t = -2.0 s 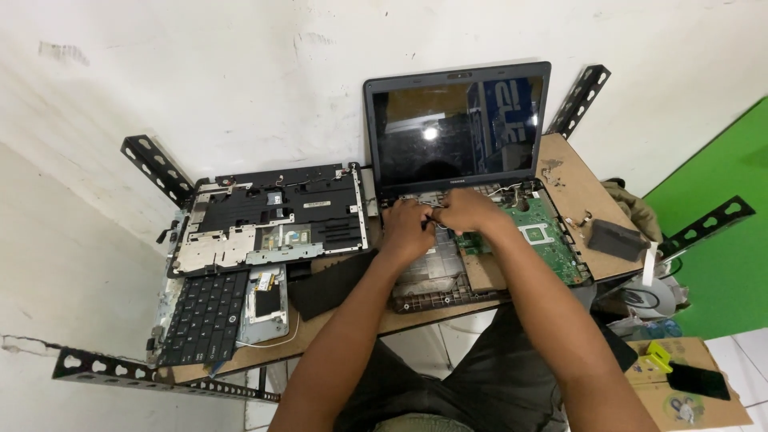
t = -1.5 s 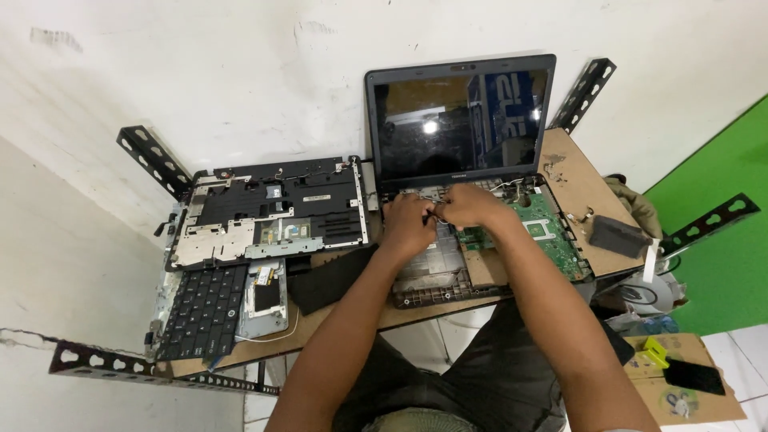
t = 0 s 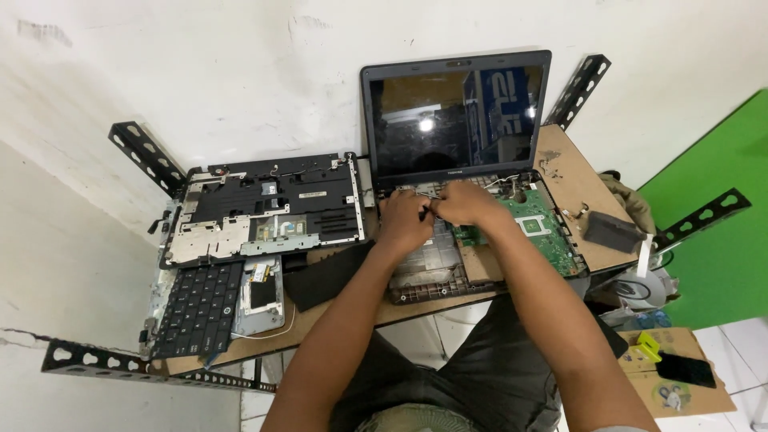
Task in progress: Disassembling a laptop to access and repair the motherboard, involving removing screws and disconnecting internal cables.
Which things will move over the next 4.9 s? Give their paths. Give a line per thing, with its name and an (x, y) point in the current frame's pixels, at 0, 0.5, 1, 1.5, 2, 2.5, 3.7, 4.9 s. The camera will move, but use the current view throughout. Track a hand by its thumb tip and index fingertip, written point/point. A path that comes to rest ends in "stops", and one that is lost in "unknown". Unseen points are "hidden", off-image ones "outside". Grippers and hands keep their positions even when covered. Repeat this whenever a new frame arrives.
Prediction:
right hand: (437, 206)/(443, 216) (436, 208)/(442, 215) (435, 208)/(442, 215) (439, 207)/(440, 213) (440, 206)/(444, 214) (439, 206)/(443, 219) (441, 206)/(443, 200) (437, 206)/(441, 202)

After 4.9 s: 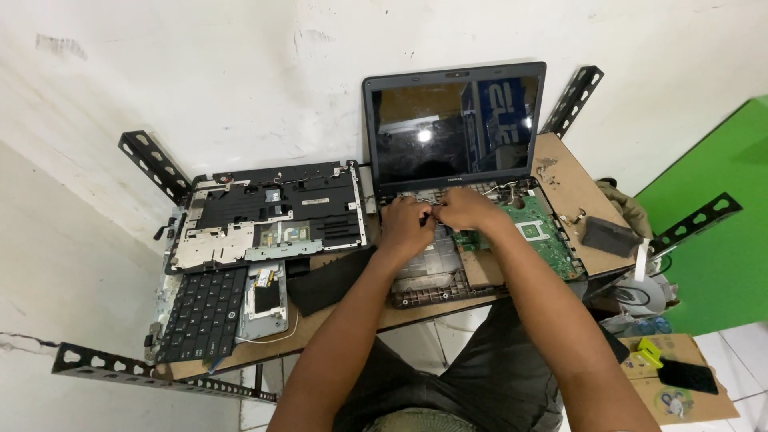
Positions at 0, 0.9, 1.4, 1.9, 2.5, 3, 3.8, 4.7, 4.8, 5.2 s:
thin black and white antenna wires: (494, 188) (494, 188) (468, 172) (458, 177) (451, 206) (456, 203) (465, 179) (454, 196) stops
left hand: (429, 222)/(429, 223) (429, 220)/(434, 219) (432, 219)/(435, 218) (408, 194)/(416, 187) (381, 189)/(395, 180) (382, 188)/(398, 185) (416, 201)/(428, 203) (252, 269)/(249, 272) (258, 281)/(254, 281) (268, 284)/(257, 280)
right hand: (437, 212)/(441, 209) (439, 206)/(443, 208) (460, 190)/(465, 196) (456, 191)/(455, 190) (445, 225)/(446, 217) (452, 221)/(452, 220) (474, 184)/(464, 173) (454, 202)/(445, 197) stops

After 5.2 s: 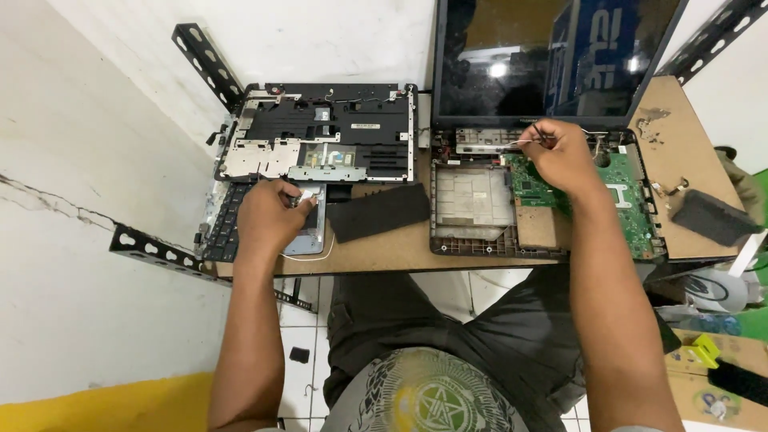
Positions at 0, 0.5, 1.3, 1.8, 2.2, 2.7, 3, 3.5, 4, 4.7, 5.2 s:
long black foam pad: (379, 212) (379, 212) (383, 208) (378, 213) (380, 212) (428, 179) (473, 137) (502, 132) (506, 141) (507, 151) (512, 155)
small wireless card with white label: (308, 198) (309, 193) hidden hidden hidden hidden hidden hidden hidden (498, 138) (500, 141)
thin black and white antenna wires: (526, 140) (523, 142) (517, 154) (524, 150) (522, 153) (522, 142) (520, 151) (518, 133) hidden hidden hidden
left hand: (308, 206)/(298, 200) (308, 202)/(298, 196) (399, 212)/(405, 207) (402, 215)/(405, 210) (397, 215)/(406, 207) (410, 172)/(417, 158) (452, 111)/(458, 101) (491, 123)/(494, 114) (500, 127)/(502, 116) (493, 134)/(496, 124) (498, 136)/(502, 130)
right hand: (528, 148)/(519, 143) (523, 152)/(517, 147) (522, 166)/(512, 158) (526, 150)/(516, 147) (530, 154)/(524, 154) (527, 146)/(516, 132) (520, 138)/(525, 132) (507, 134)/(520, 119) (507, 134)/(517, 121) (515, 141)/(513, 129) (515, 142)/(513, 131)

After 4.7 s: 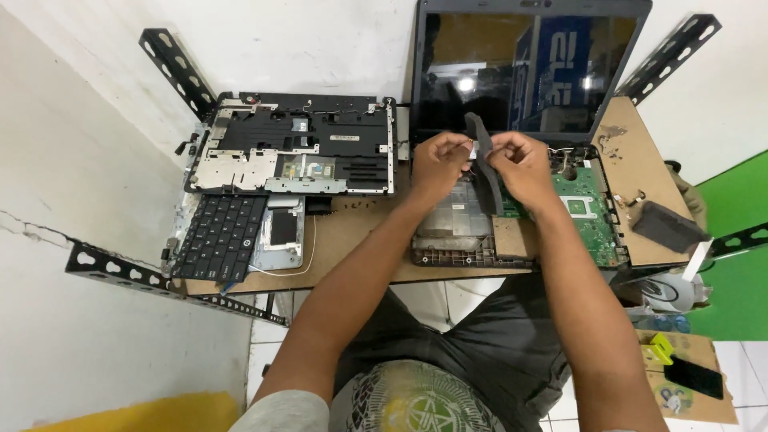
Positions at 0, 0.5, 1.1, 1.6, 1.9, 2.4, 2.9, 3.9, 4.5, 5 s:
right hand: (488, 154)/(486, 143) (488, 155)/(486, 144) (489, 150)/(491, 135) (486, 159)/(482, 142) (485, 159)/(481, 143) (483, 156)/(484, 144) (484, 155)/(487, 145) (497, 149)/(498, 130) (482, 155)/(481, 148) (488, 151)/(488, 150)

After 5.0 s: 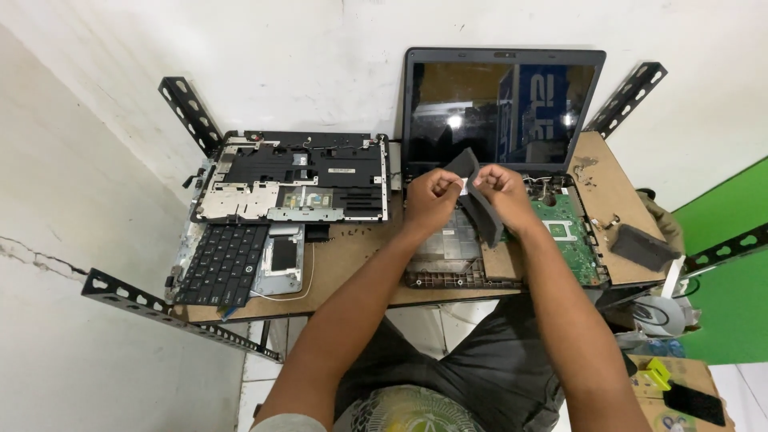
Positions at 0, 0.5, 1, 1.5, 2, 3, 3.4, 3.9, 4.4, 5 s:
long black foam pad: (474, 197) (464, 198) (464, 199) (474, 208) (476, 206) (461, 195) stops
left hand: (457, 185)/(461, 180) (459, 182)/(462, 178) (466, 183)/(469, 176) (473, 194)/(465, 181) (472, 193)/(468, 181) (462, 185)/(463, 179) (461, 184)/(461, 177) (463, 182)/(463, 176) (456, 179)/(455, 175) (457, 178)/(457, 173)

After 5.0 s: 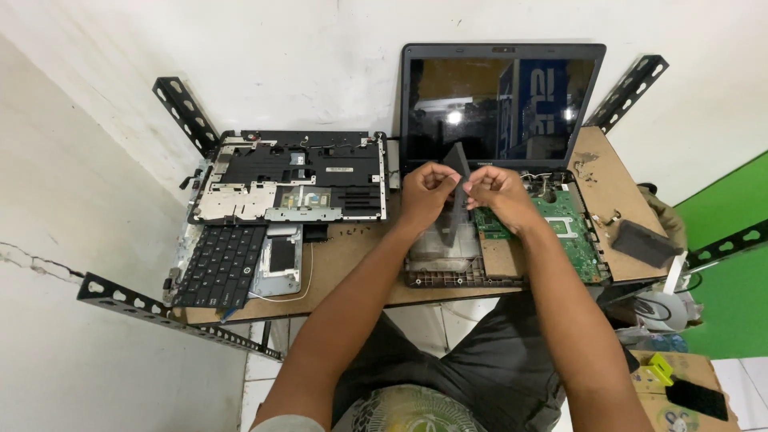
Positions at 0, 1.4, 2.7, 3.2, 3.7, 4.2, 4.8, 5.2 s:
long black foam pad: (456, 194) (458, 193) (461, 185) (464, 178) (468, 199) (472, 192) (470, 188) (464, 189)
left hand: (455, 175)/(455, 170) (453, 176)/(451, 169) (460, 182)/(452, 169) (454, 178)/(448, 165) (464, 193)/(465, 175) (466, 190)/(461, 169) (456, 176)/(460, 162) (460, 174)/(454, 173)
right hand: (467, 189)/(468, 182) (465, 185)/(468, 177) (469, 179)/(470, 177) (474, 172)/(475, 174) (467, 181)/(471, 183) (466, 174)/(473, 183) (471, 171)/(476, 179) (465, 178)/(472, 178)

